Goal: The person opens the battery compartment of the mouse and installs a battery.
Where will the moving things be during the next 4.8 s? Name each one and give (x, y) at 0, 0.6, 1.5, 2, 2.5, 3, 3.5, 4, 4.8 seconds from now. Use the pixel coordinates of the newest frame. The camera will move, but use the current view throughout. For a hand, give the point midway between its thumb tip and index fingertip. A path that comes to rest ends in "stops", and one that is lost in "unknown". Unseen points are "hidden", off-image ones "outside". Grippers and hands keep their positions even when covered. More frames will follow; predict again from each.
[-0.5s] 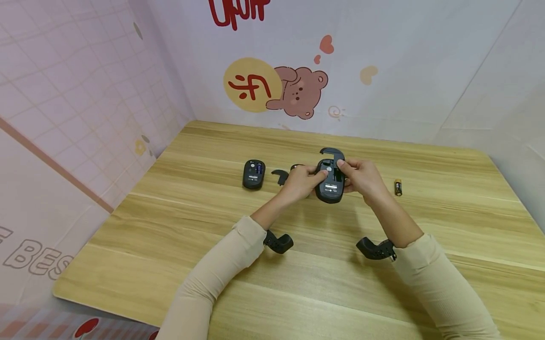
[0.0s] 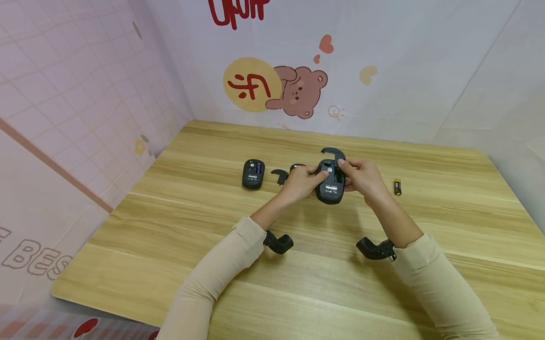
black wireless mouse: (330, 182) (332, 184) (326, 174) stops
black battery cover: (336, 155) (336, 154) (368, 161) (368, 180) (369, 183) stops
left hand: (329, 172) (331, 174) (323, 165) stops
right hand: (339, 162) (344, 164) (374, 170) (374, 186) (376, 191) (375, 192) (389, 181) (397, 180) (399, 179)

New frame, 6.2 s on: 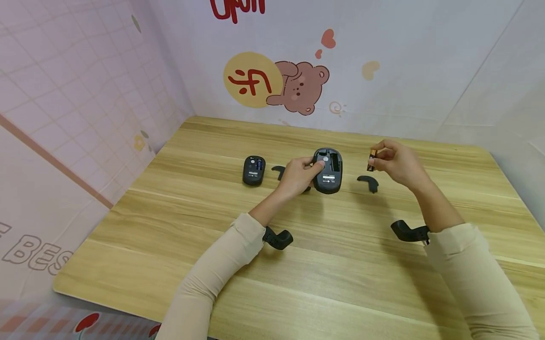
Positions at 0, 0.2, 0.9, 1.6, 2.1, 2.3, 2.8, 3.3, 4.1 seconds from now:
black and gold AA battery: (372, 160) (368, 159) (358, 159) (349, 160) (341, 163) (340, 165) (337, 165) (337, 168) hidden
right hand: (371, 155) (368, 154) (358, 154) (349, 153) (345, 152) (343, 154) (339, 158) (338, 160) unknown

